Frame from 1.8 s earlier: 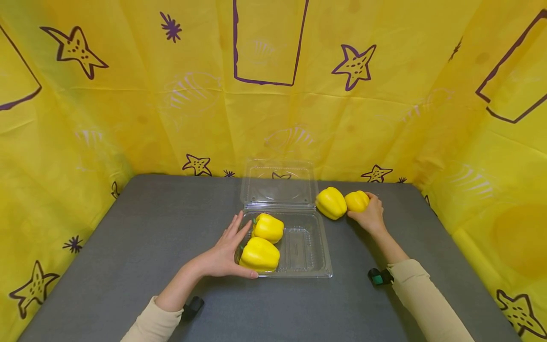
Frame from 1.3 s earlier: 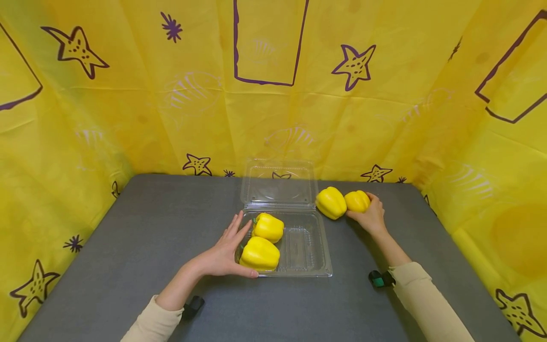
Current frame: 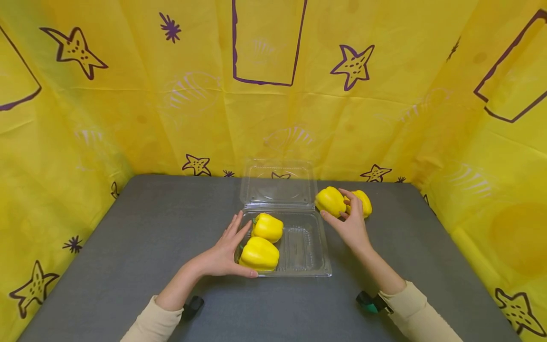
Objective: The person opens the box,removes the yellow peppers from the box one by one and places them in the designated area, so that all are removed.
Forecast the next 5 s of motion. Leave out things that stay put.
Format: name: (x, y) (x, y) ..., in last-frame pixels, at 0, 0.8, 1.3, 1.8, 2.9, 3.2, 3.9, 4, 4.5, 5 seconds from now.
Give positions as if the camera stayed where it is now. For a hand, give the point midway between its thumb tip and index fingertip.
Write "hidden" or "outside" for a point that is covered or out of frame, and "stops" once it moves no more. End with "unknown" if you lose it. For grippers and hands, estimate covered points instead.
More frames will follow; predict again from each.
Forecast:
yellow bell pepper: (268, 227) (268, 227) (268, 227) (268, 227) (269, 227) (270, 227) (280, 231) (283, 232) stops
right hand: (329, 202) (288, 218) (272, 223) (264, 226) (260, 224) (262, 225) (274, 229) (276, 230) (278, 236) (275, 238)

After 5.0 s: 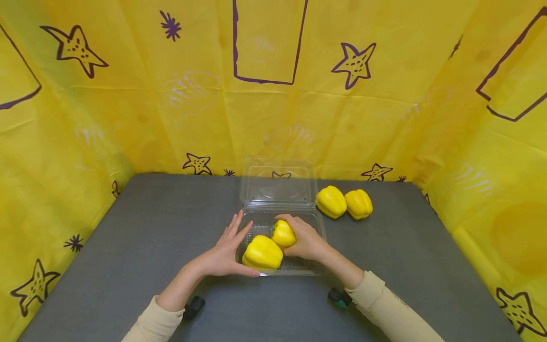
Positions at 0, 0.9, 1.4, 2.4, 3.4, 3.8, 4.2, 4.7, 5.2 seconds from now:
yellow bell pepper: (285, 234) (290, 232) (302, 228) (331, 221) (366, 210) (377, 209) (389, 208) stops
right hand: (276, 237) (282, 234) (292, 227) (323, 218) (359, 206) (371, 204) (385, 202) (392, 201) (392, 205)

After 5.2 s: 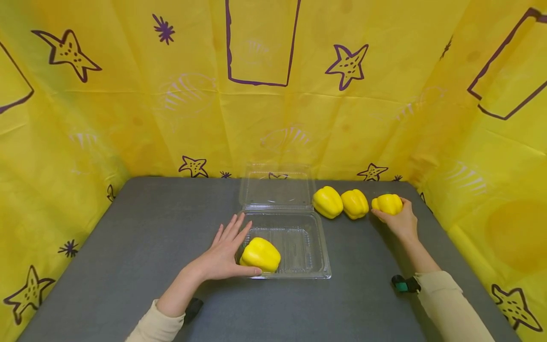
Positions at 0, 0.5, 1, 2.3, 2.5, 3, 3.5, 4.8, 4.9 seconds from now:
right hand: (387, 204) (383, 206) (381, 207) (373, 193) (360, 193) (323, 205) (298, 219) (259, 251) (258, 252)

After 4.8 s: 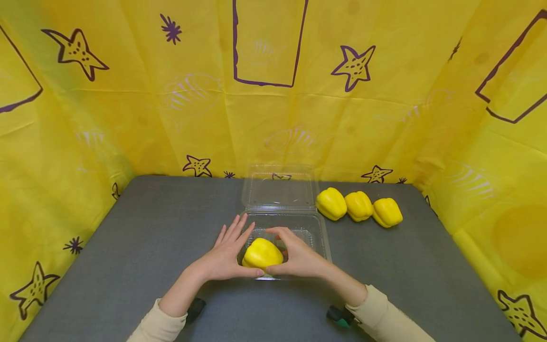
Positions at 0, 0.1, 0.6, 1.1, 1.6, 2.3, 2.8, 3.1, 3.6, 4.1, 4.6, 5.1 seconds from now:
large yellow bell pepper: (263, 255) (263, 255) (263, 253) (265, 251) (275, 246) (293, 237) (314, 229) (329, 226) (349, 224) (372, 220) (390, 216) (410, 212)
right hand: (262, 252) (262, 253) (258, 255) (261, 254) (272, 247) (291, 237) (314, 229) (329, 227) (351, 224) (376, 219) (396, 215) (416, 210)

